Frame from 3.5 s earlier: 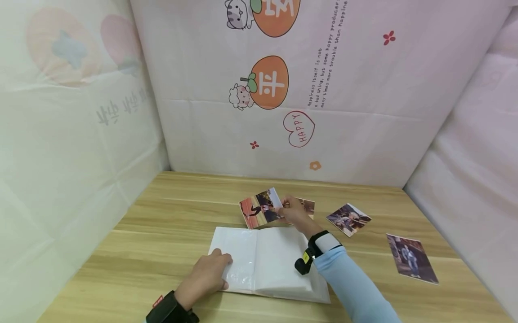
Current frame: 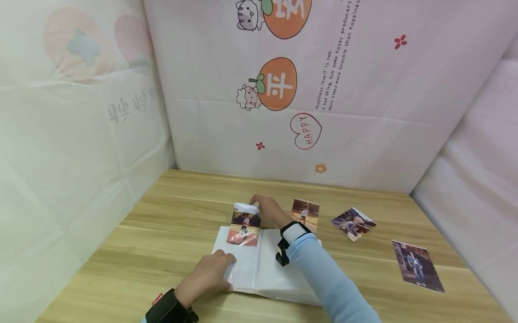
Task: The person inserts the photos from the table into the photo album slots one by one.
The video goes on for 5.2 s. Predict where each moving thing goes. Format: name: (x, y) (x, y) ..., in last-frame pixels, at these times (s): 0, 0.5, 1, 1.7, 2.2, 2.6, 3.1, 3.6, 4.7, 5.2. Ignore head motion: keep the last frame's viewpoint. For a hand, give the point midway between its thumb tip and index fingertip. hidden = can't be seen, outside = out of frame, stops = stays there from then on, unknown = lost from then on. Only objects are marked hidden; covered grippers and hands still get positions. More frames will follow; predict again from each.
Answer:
photo of runner in black trousers: (244, 224) (242, 235) (241, 241) (240, 252) stops
photo of runner in white shirt and shorts: (304, 214) (304, 214) (304, 214) (304, 214) (304, 214) (304, 214) (304, 214) (304, 217) (309, 220) (316, 224)
right hand: (260, 208) (255, 215) (253, 223) (253, 235) (253, 237) (253, 231) (279, 211) (312, 212) (319, 224) (329, 227)

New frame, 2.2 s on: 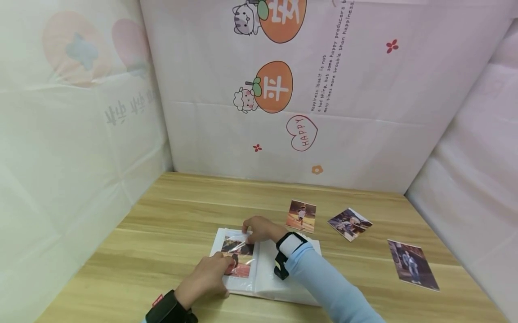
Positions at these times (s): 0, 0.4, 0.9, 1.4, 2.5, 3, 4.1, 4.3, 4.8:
photo of runner in white shirt and shorts: (301, 216) (301, 216) (301, 216) (301, 217) (307, 221) (313, 224) (316, 221) stops
right hand: (251, 238) (251, 232) (276, 211) (309, 213) (316, 225) (326, 227) (331, 226) (331, 223) (334, 221)

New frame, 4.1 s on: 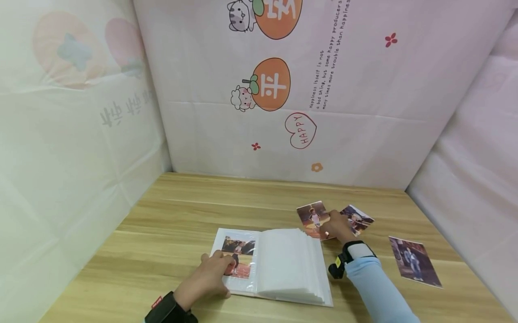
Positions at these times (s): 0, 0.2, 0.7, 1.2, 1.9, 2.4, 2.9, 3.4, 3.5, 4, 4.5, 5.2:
photo of runner in white shirt and shorts: (316, 220) (315, 218) (318, 219) (320, 216) (304, 201) (294, 205) (288, 207) (285, 205) (284, 205) (285, 209) stops
left hand: (237, 281) (237, 282) (237, 281) (241, 280) (275, 283) (280, 286) stops
right hand: (331, 224) (331, 221) (334, 219) (336, 215) (320, 207) (312, 210) (305, 212) (300, 213) (299, 213) (301, 215) (305, 215) (303, 211)

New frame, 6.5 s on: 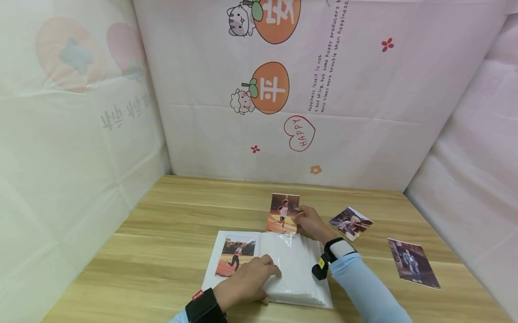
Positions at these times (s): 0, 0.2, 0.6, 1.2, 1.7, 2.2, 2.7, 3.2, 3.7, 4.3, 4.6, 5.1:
photo of runner in white shirt and shorts: (283, 214) (286, 213) (286, 213) (286, 213) (286, 213) (287, 214) (288, 213) (289, 216) (292, 214) (291, 220) (290, 220) (286, 233)
right hand: (299, 216) (302, 214) (304, 215) (302, 214) (302, 213) (304, 216) (307, 215) (304, 215) (309, 209) (306, 210) (305, 210) (300, 217)

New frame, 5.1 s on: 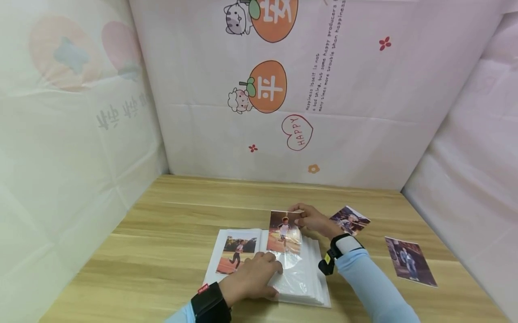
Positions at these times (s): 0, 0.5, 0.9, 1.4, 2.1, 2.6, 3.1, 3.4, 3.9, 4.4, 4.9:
photo of runner in white shirt and shorts: (284, 232) (283, 237) (281, 243) (280, 250) (279, 257) (278, 255) (278, 255) (278, 255) (277, 249) (276, 246) (269, 233)
left hand: (284, 286) (285, 286) (285, 286) (285, 286) (285, 286) (284, 285) (283, 280) (283, 279) (283, 270) (283, 263) (275, 250)
right hand: (298, 216) (297, 221) (295, 226) (295, 230) (294, 236) (305, 224) (341, 226) (340, 229) stops

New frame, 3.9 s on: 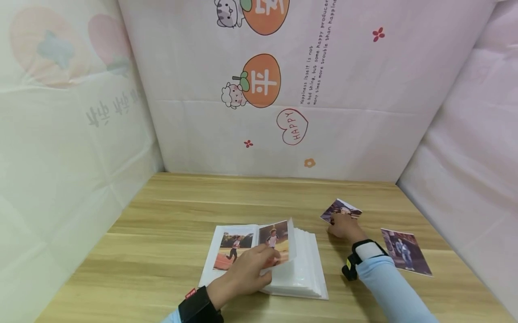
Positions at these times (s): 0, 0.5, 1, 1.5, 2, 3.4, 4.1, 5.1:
photo of runner in white shirt and shorts: (274, 244) (272, 241) (265, 229) hidden hidden hidden hidden hidden
dark purple portrait photo: (341, 214) (341, 214) (341, 214) (341, 214) (341, 214) (343, 219) (347, 225) (348, 231)
left hand: (280, 265) (280, 258) (271, 245) (238, 248) (230, 267) (229, 271) stops
right hand: (335, 225) (335, 223) (334, 223) (334, 223) (334, 224) (353, 219) (354, 226) (358, 233)

